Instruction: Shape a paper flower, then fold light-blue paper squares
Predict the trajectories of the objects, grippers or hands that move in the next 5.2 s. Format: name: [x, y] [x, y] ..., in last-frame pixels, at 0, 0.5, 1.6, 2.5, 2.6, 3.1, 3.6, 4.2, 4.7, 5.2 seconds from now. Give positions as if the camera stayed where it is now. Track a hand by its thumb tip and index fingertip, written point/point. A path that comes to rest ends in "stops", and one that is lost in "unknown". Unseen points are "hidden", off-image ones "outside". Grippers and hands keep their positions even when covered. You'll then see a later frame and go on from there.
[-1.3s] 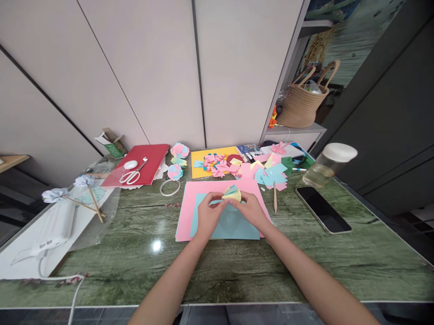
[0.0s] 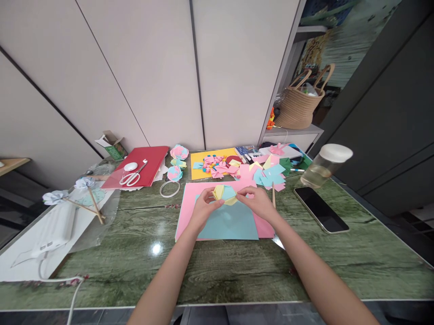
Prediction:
left hand: [224, 201]/[220, 189] [223, 200]/[220, 189] [223, 201]/[221, 190] [225, 203]/[223, 191] [225, 203]/[223, 191] [226, 203]/[223, 192] [226, 202]/[224, 192] [221, 198]/[222, 192] [214, 193]/[231, 200] [219, 195]/[217, 193]
right hand: [239, 196]/[237, 198] [240, 196]/[236, 197] [240, 198]/[238, 201] [239, 204]/[238, 204] [240, 203]/[237, 204] [239, 201]/[238, 202] [238, 202]/[238, 203] [237, 196]/[235, 199] [234, 196]/[229, 186] [234, 197]/[234, 198]

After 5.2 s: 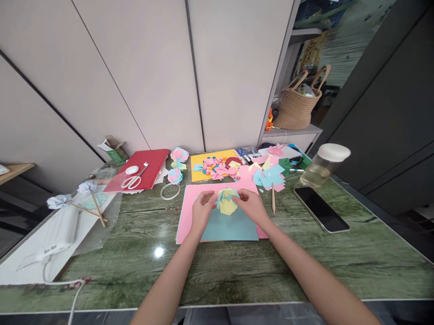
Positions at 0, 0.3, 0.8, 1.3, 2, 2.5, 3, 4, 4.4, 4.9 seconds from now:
yellow and blue paper flower: [227, 201] [224, 205] [206, 195] [180, 156] stops
light-blue paper sheet: [226, 225] [226, 225] [226, 225] [226, 225] [223, 211] [224, 202] [221, 204] [216, 197] [213, 203] [232, 190]
left hand: [218, 197]/[217, 194] [221, 203]/[220, 200] [204, 192]/[199, 186] [177, 157]/[171, 154] [213, 208]/[213, 198] [207, 200]/[209, 199] [214, 207]/[215, 207] [207, 198]/[209, 200] [230, 199]/[232, 201] [207, 202]/[209, 203]
right hand: [234, 198]/[234, 199] [230, 204]/[230, 204] [244, 187]/[243, 185] [243, 188]/[242, 184] [238, 208]/[240, 197] [244, 194]/[243, 196] [226, 203]/[223, 204] [247, 199]/[245, 200] [240, 199]/[239, 202] [262, 190]/[261, 192]

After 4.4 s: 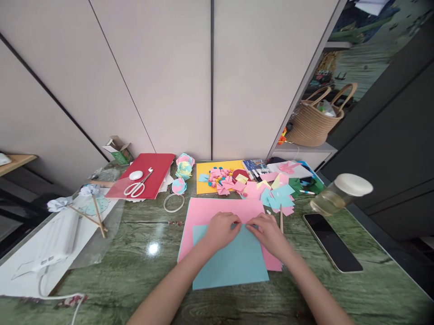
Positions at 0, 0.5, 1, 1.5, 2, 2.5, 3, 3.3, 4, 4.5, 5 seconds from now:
light-blue paper sheet: [231, 257] [254, 245] [228, 258] [241, 244] [243, 237] [238, 231] [234, 219] [229, 216] [235, 200] [232, 200] [230, 204]
left hand: [238, 225]/[240, 226] [213, 224]/[215, 226] [233, 222]/[235, 221] [220, 219]/[221, 222] [202, 203]/[204, 205] [230, 207]/[231, 208] [218, 198]/[220, 199] [211, 194]/[213, 196] [210, 193]/[207, 185] [209, 197]/[206, 193] [217, 206]/[212, 193]
right hand: [249, 226]/[247, 227] [273, 220]/[271, 220] [246, 225]/[244, 226] [264, 220]/[261, 222] [267, 215]/[265, 217] [247, 209]/[243, 206] [261, 206]/[260, 208] [271, 201]/[269, 201] [261, 203]/[266, 209] [261, 203]/[262, 206] [258, 196]/[257, 192]

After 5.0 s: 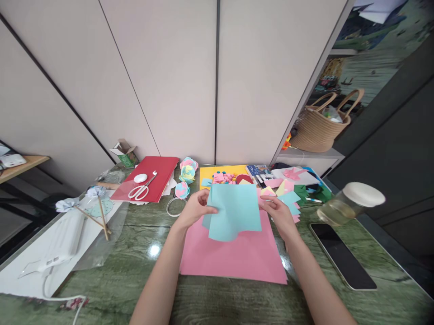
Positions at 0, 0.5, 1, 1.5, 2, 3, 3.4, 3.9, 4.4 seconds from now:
light-blue paper sheet: [233, 210] [235, 211] [239, 211] [253, 215] [262, 253] [262, 270] [229, 259] [238, 255] [237, 255]
left hand: [220, 212]/[215, 199] [222, 229]/[218, 205] [218, 229]/[214, 206] [223, 236]/[234, 214] [224, 292]/[255, 248] [236, 232]/[241, 219] [237, 222]/[242, 213] [230, 214]/[231, 212] [232, 211]/[236, 211]
right hand: [262, 203]/[261, 198] [251, 197]/[250, 189] [267, 193]/[269, 193] [275, 193]/[273, 197] [267, 204]/[267, 209] [242, 230]/[239, 230] [244, 221]/[240, 221] [239, 212]/[236, 213] [240, 211]/[235, 211]

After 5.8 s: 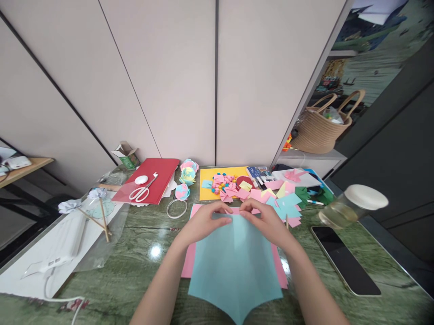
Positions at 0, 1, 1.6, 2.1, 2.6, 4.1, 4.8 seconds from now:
light-blue paper sheet: [235, 262] [230, 238] [230, 239] [229, 239] [242, 216] [239, 214] [232, 205]
left hand: [231, 219]/[234, 215] [207, 203]/[206, 205] [207, 202]/[205, 205] [205, 201]/[204, 204] [198, 191]/[193, 184] [202, 192]/[199, 182] [200, 190]/[199, 184]
right hand: [242, 211]/[241, 213] [265, 204]/[264, 208] [266, 204]/[264, 208] [269, 208]/[271, 212] [284, 190]/[288, 197] [286, 188]/[287, 193] [277, 194]/[277, 184]

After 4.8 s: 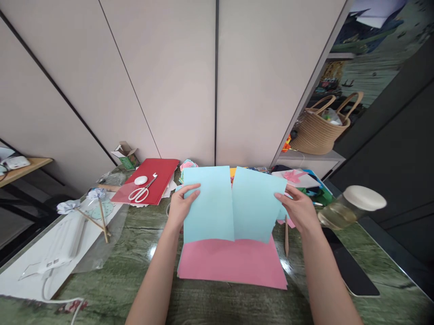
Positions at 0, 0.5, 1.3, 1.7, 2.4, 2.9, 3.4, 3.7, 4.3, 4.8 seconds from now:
light-blue paper sheet: [232, 206] [237, 206] [222, 199] [212, 194] [203, 188] [203, 187] [204, 183] [196, 181] [223, 213] [233, 246]
light-blue paper half sheet: hidden hidden hidden hidden hidden hidden [273, 189] [290, 183] [272, 182] [267, 181]
left hand: [200, 191]/[199, 185] [203, 194]/[203, 188] [194, 189]/[194, 186] [196, 191]/[197, 185] [192, 192]/[186, 174] [188, 189]/[185, 180] [198, 196]/[187, 172] [189, 195]/[175, 170] [211, 225]/[210, 206] [208, 264]/[209, 251]
right hand: [277, 194]/[276, 185] [288, 188]/[286, 192] [277, 195]/[276, 184] [280, 189]/[279, 187] [291, 187]/[289, 188] [285, 189]/[284, 189] [296, 187]/[292, 187] [314, 188]/[315, 200] [276, 193]/[294, 179] [262, 263]/[258, 261]

